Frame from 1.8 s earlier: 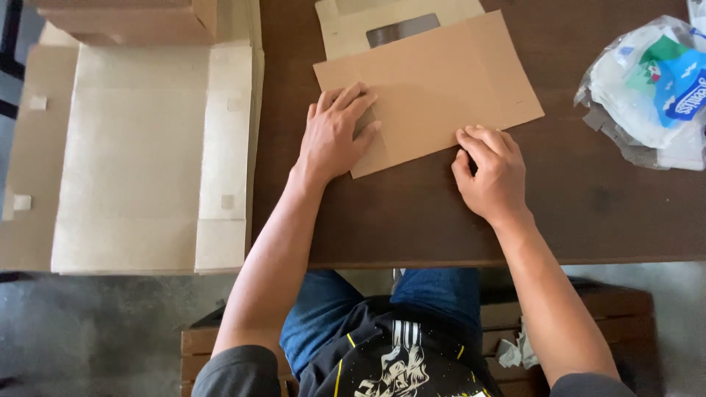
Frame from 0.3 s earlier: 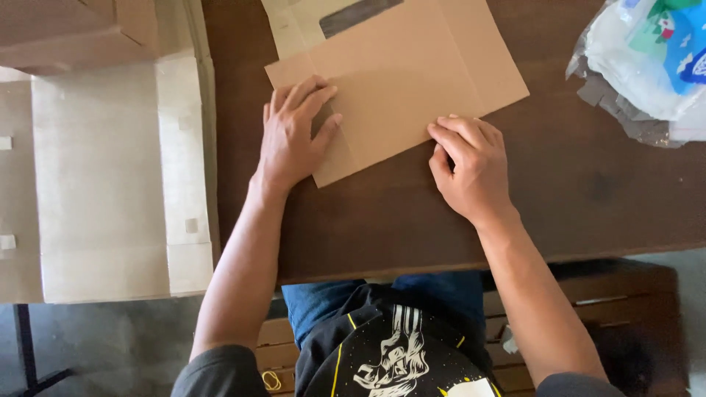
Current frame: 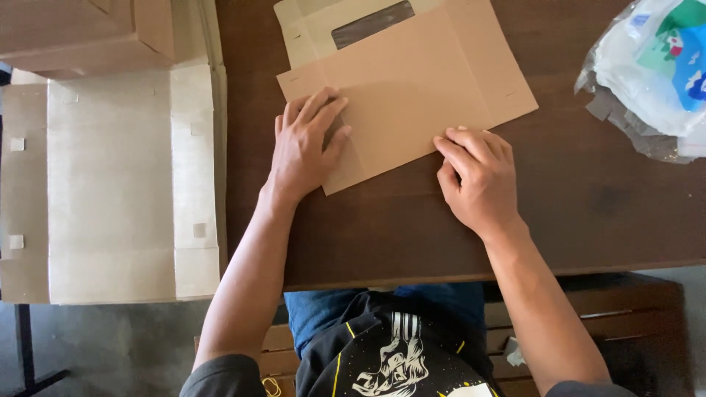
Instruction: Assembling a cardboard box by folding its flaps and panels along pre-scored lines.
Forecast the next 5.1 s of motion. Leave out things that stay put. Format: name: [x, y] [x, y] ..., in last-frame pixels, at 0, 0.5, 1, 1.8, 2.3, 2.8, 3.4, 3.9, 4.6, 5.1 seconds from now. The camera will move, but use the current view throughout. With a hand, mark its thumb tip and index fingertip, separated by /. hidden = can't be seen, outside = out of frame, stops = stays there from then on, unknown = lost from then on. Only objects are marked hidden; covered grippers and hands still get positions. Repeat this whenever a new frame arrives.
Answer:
brown cardboard box blank with window: [403, 82] [402, 82] [398, 84] [400, 86] [411, 87] [407, 79] [390, 100] [396, 124] [390, 90] [398, 71]
left hand: [347, 132]/[345, 105] [351, 137]/[345, 107] [351, 138]/[346, 109] [347, 134]/[343, 107] [360, 143]/[334, 95] [371, 152]/[340, 98] [454, 209]/[429, 155] [440, 147]/[456, 111] [423, 83]/[425, 72] [349, 110]/[353, 99]
right hand: [450, 159]/[437, 143] [476, 138]/[489, 121] [423, 162]/[434, 137] [359, 205]/[364, 176] [464, 150]/[477, 124] [471, 106]/[493, 87] [407, 25]/[430, 4] [305, 102]/[311, 77] [444, 103]/[454, 65] [448, 81]/[467, 41]

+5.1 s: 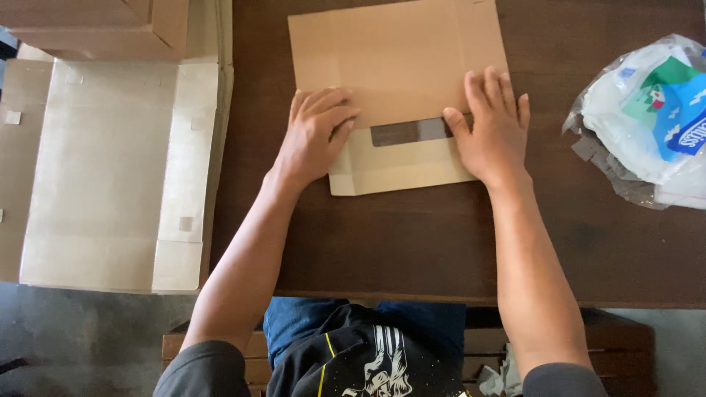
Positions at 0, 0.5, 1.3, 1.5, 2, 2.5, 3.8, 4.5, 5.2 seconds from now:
brown cardboard box blank with window: [403, 94] [407, 87] [407, 87] [406, 86] [405, 84] [405, 85] [400, 80] [403, 77] [402, 75]
left hand: [352, 125]/[357, 115] [377, 190]/[378, 123] [367, 143]/[354, 140] [367, 140]/[349, 142] [363, 133]/[352, 118] [359, 131]/[359, 116] [343, 127]/[358, 108] stops
right hand: [449, 109]/[469, 74] [463, 113]/[478, 80] [462, 142]/[476, 149] [461, 139]/[481, 146] [456, 137]/[471, 109] [458, 131]/[477, 98] [345, 146]/[366, 101] [437, 138]/[476, 94] [465, 130]/[497, 99]

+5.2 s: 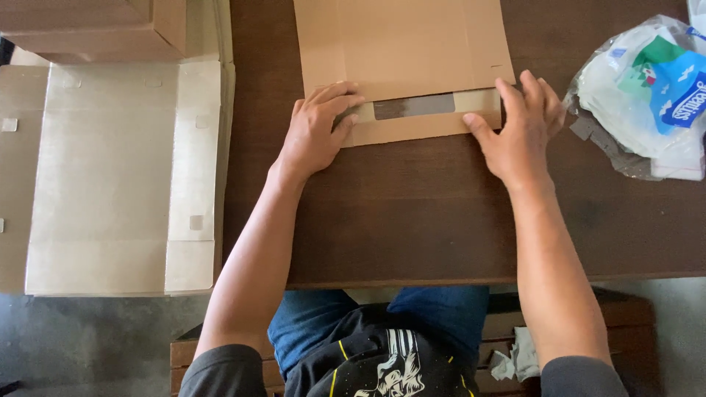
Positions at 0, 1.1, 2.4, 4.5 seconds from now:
left hand: [353, 117]/[362, 100] [354, 116]/[363, 105] [340, 104]/[305, 65] unknown
right hand: [467, 116]/[496, 84] [360, 135]/[377, 81] [468, 120]/[499, 73] [469, 164]/[471, 145]

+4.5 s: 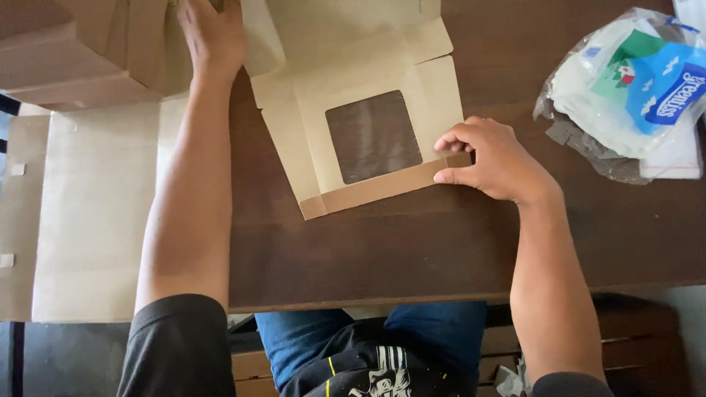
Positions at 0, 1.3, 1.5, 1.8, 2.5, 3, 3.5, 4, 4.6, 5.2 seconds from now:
brown cardboard box blank with window: [359, 83] [349, 91] [347, 91] [340, 87] [359, 96] [359, 98] [359, 95] [354, 97] [351, 100] [346, 98]
right hand: [437, 177]/[439, 157] [410, 199]/[427, 164] [412, 197]/[430, 158] [433, 159]/[430, 140] [443, 132]/[449, 110] [440, 129]/[456, 81] [428, 131]/[439, 108] [427, 136]/[426, 107] [370, 120]/[399, 74] [280, 97]/[300, 66]

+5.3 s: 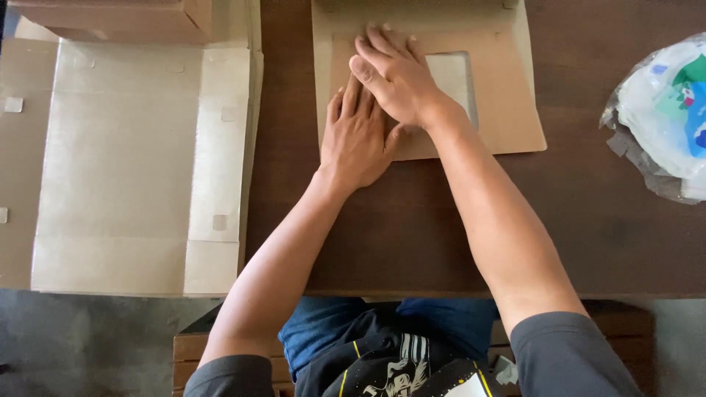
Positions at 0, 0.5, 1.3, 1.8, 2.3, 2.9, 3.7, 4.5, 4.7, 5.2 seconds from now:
brown cardboard box blank with window: [428, 77] [423, 80] [428, 83] [433, 69] [436, 75] [440, 76] [437, 74] [439, 71] stops
left hand: [407, 127]/[387, 78] [410, 125]/[382, 74] [391, 163]/[375, 87] [402, 135]/[381, 82] [378, 124]/[381, 91] stops
right hand: [358, 61]/[360, 37] [460, 70]/[470, 41] [470, 148]/[495, 87] [498, 122]/[508, 102] [441, 152]/[433, 141] [395, 172]/[387, 154] [517, 126]/[509, 122] [388, 184]/[391, 159] [395, 177]/[392, 153] [483, 139]/[476, 128]

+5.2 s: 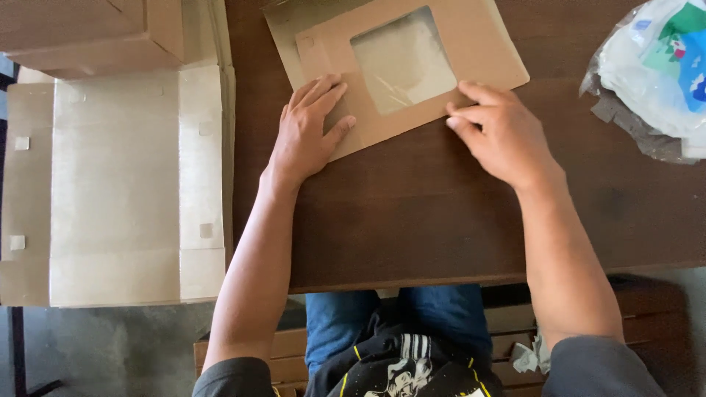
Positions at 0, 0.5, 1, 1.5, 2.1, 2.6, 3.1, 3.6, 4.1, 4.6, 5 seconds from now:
brown cardboard box blank with window: [397, 57] [395, 56] [394, 52] [402, 71] [409, 72] [409, 75] [409, 74] [437, 91] [438, 91] [425, 85] [417, 106]
blue and green plastic tissue pack: [655, 75] [655, 75] [655, 75] [655, 75] [661, 41] [688, 2] outside outside stops
left hand: [348, 120]/[342, 85] [349, 119]/[342, 85] [341, 108]/[321, 76] [341, 107]/[328, 115] [342, 112]/[331, 86] [341, 115]/[331, 89] [347, 116]/[333, 92] [408, 158]/[401, 161] [314, 120]/[331, 92] [342, 184]/[335, 147] [359, 226]/[331, 183]
right hand: [451, 123]/[445, 113] [499, 97]/[503, 114] [485, 94]/[506, 64] [493, 81]/[514, 58] [594, 75]/[612, 54] outside outside [446, 128]/[460, 92] [463, 127]/[476, 97] [533, 105]/[538, 77] [535, 109]/[541, 82]

